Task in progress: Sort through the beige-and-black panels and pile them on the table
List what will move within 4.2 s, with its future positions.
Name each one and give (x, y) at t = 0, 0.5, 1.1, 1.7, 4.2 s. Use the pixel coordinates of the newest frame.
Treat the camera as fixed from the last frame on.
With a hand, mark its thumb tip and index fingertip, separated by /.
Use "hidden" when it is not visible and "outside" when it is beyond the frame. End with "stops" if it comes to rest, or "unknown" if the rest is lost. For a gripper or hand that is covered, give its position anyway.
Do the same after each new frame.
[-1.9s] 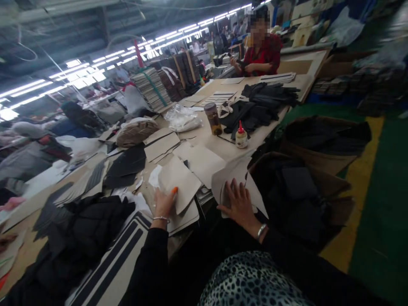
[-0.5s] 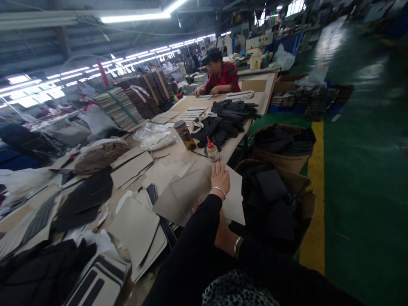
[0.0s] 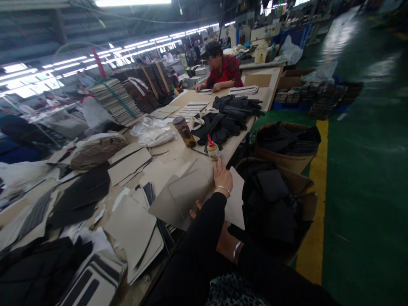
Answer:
beige panel with rounded corners: (232, 196) (222, 184) (197, 180) (194, 197) (165, 180)
plain beige panel: (183, 196) (180, 205) (198, 219) (174, 198) (174, 198)
left hand: (229, 176)/(230, 171) (210, 187)/(210, 182) (179, 195)/(181, 194) (170, 201)/(170, 198) (157, 252)/(146, 242)
right hand: (199, 227)/(193, 210) (199, 232)/(192, 214) (222, 200)/(219, 199) (210, 197)/(211, 197) (182, 173)/(184, 170)

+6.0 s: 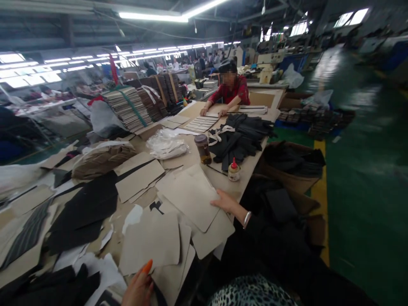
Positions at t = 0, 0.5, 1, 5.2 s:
beige panel with rounded corners: (193, 196) (192, 198) (187, 199) outside
left hand: (146, 269)/(149, 265) (144, 262)/(145, 259) (167, 245)/(152, 234) (188, 297)/(179, 271)
right hand: (211, 204)/(212, 195) (213, 201)/(213, 193) (209, 200)/(209, 192) (173, 269)/(172, 259)

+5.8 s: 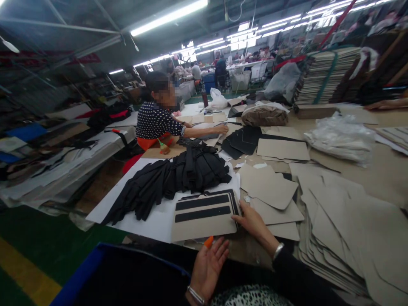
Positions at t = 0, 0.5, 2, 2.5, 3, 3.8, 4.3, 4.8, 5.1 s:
stack of beige panels with black stripes: (204, 216) (202, 216) (200, 215) (203, 219) (213, 216) (214, 213) (192, 217) (191, 217) (198, 211)
left hand: (211, 240)/(213, 237) (210, 238)/(212, 235) (204, 243)/(206, 238) (172, 223)/(172, 224) (186, 219)/(187, 224) (194, 216)/(187, 210) (172, 221)/(166, 215) (170, 215)/(163, 210) (211, 223)/(205, 208)
right hand: (233, 216)/(236, 203) (232, 210)/(235, 205) (233, 209)/(234, 211) (236, 212)/(236, 213) (237, 209)/(239, 213) (235, 207)/(241, 205) (214, 220)/(213, 212) (216, 225)/(216, 207) (277, 276)/(264, 259)

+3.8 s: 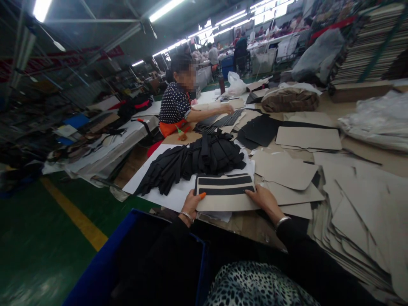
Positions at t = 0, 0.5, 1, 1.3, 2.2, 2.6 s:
stack of beige panels with black stripes: (226, 193) (205, 195) (205, 194) (211, 188) stops
left hand: (207, 193)/(201, 188) (188, 196)/(183, 192) (187, 191)/(181, 187) (222, 200)/(218, 187) (274, 200)/(274, 186) (274, 200)/(274, 186)
right hand: (247, 190)/(253, 190) (226, 199)/(226, 193) (227, 203)/(228, 188) (283, 249)/(271, 234) outside outside

